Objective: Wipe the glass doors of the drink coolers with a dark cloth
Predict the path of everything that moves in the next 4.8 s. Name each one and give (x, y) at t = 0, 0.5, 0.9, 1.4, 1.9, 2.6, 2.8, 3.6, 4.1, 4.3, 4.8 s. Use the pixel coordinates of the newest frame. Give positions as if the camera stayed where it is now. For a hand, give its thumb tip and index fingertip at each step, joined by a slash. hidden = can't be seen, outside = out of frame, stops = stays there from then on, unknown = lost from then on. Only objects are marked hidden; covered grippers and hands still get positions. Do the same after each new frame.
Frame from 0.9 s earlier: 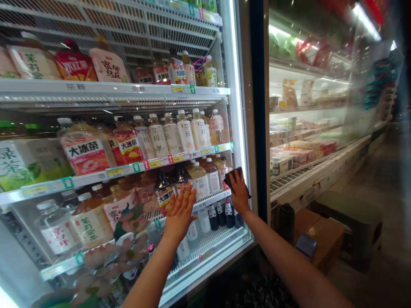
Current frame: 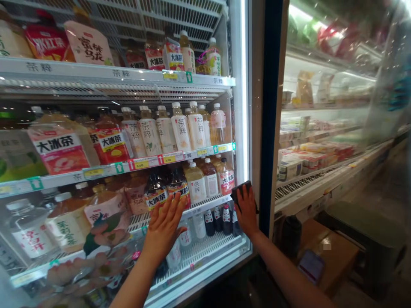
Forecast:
dark cleaning cloth: (243, 194) (245, 186) (240, 194) (245, 192) (252, 199) (236, 220) (228, 210) (204, 236) (192, 239) (190, 231) (174, 243)
left hand: (185, 222)/(184, 200) (186, 225)/(184, 201) (187, 224)/(184, 201) (187, 224)/(184, 204) (188, 227)/(186, 206) (174, 256)/(169, 240) (170, 261)/(164, 244) (156, 273)/(152, 252) (150, 277)/(155, 251) (146, 285)/(147, 259) outside/(112, 291)
right hand: (237, 202)/(240, 189) (242, 198)/(240, 186) (237, 202)/(237, 189) (243, 200)/(244, 186) (249, 208)/(252, 194) (232, 225)/(234, 212) (229, 224)/(223, 211) (205, 245)/(197, 233) (191, 250)/(183, 239) (190, 244)/(184, 233) (172, 253)/(163, 247)

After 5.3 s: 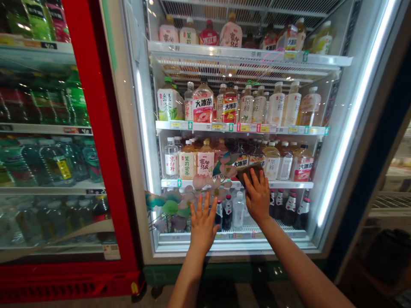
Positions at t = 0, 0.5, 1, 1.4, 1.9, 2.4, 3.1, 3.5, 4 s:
dark cleaning cloth: (251, 176) (231, 181) (225, 178) (236, 178) (224, 186) (209, 193) (183, 178) (185, 193) (167, 201)
left hand: (221, 225)/(217, 199) (216, 226)/(210, 201) (213, 225)/(204, 201) (208, 225)/(196, 201) (195, 226)/(186, 203) (187, 226)/(174, 204) (176, 233)/(163, 210) (175, 236)/(161, 213) (166, 240)/(150, 220)
right hand: (247, 193)/(240, 178) (233, 195)/(222, 183) (220, 190)/(213, 178) (229, 191)/(222, 177) (220, 199)/(209, 188) (206, 204)/(192, 194) (181, 193)/(166, 180) (181, 204)/(166, 197) (160, 212)/(146, 205)

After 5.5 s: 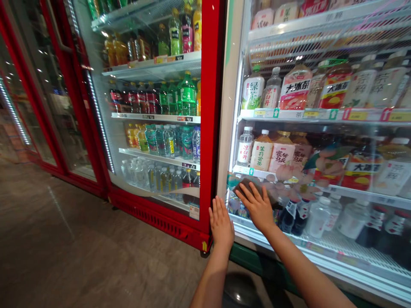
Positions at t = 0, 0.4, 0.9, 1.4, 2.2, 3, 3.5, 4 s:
dark cleaning cloth: (250, 191) (264, 203) (284, 209) (305, 212) (349, 205) outside outside outside
left hand: (227, 219)/(221, 198) (234, 215)/(230, 195) (256, 212)/(255, 192) (273, 213)/(274, 191) (298, 218)/(305, 196) (330, 229)/(344, 208) (343, 234)/(359, 213) (353, 240)/(369, 218)
right hand: (244, 199)/(234, 190) (260, 211)/(248, 200) (281, 219)/(268, 206) (300, 220)/(287, 208) (338, 219)/(326, 200) (397, 238)/(401, 217) outside outside

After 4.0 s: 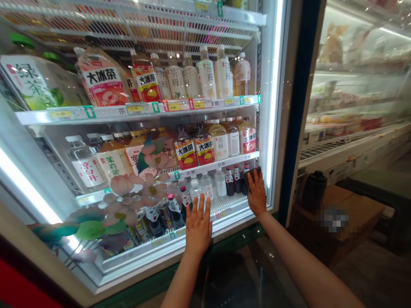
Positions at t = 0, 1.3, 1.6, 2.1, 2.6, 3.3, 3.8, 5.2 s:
dark cleaning cloth: (254, 178) (265, 184) (270, 189) (273, 195) (265, 202) (258, 202) (247, 204) (215, 219)
left hand: (211, 220)/(210, 199) (222, 220)/(223, 200) (225, 219)/(227, 199) (223, 219)/(226, 199) (223, 221)/(226, 200) (202, 234)/(210, 214) (188, 245)/(196, 224) (163, 265)/(173, 240)
right hand: (251, 190)/(246, 175) (263, 188)/(269, 173) (270, 187)/(280, 173) (276, 190)/(288, 178) (268, 195)/(282, 187) (254, 208)/(256, 194) (243, 212)/(243, 198) (216, 227)/(202, 227)

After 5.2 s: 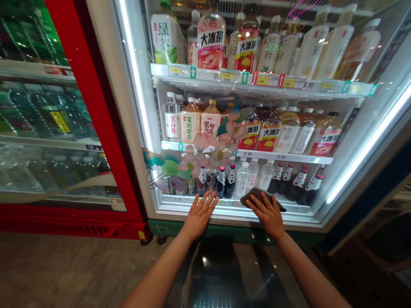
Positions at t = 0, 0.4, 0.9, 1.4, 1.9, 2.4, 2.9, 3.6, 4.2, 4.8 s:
dark cleaning cloth: (258, 199) (232, 199) (219, 197) (203, 197) (188, 198) (176, 197) (160, 195) (167, 200) (170, 211) (177, 212)
left hand: (205, 213)/(218, 198) (199, 214)/(208, 196) (187, 216)/(192, 196) (178, 218)/(180, 196) (166, 220)/(164, 198) (157, 222)/(154, 201) (148, 228)/(146, 205) (141, 235)/(143, 212) (135, 242)/(139, 218) (140, 240)/(143, 218)
right hand: (257, 206)/(244, 200) (231, 207)/(218, 204) (219, 206)/(204, 203) (202, 208)/(188, 204) (186, 209)/(174, 203) (174, 208)/(161, 202) (158, 207)/(146, 199) (160, 213)/(148, 206) (162, 223)/(153, 215) (171, 223)/(162, 214)

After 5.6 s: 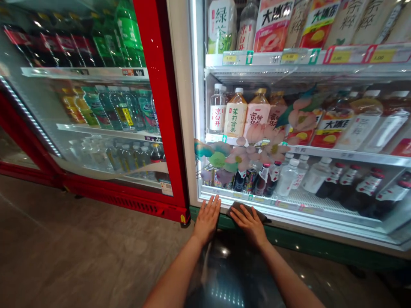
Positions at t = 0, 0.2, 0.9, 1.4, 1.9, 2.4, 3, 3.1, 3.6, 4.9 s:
dark cleaning cloth: (244, 212) (265, 211) (298, 204) (314, 209) (336, 211) (346, 215) (375, 224) (370, 229) (388, 230) (359, 231)
left hand: (211, 217)/(221, 200) (218, 217)/(230, 200) (243, 219)/(257, 204) (260, 224)/(278, 213) (274, 224)/(297, 216) (293, 226)/(319, 220) (305, 224)/(333, 220) (305, 223)/(333, 218) (318, 222)/(349, 215) (324, 226)/(348, 219)
right hand: (243, 220)/(232, 213) (261, 220)/(249, 209) (292, 216)/(285, 201) (306, 220)/(305, 202) (327, 220)/(339, 204) (343, 219)/(353, 209) (373, 227)/(391, 222) (373, 230)/(392, 226) (391, 233)/outside (373, 235)/(390, 232)

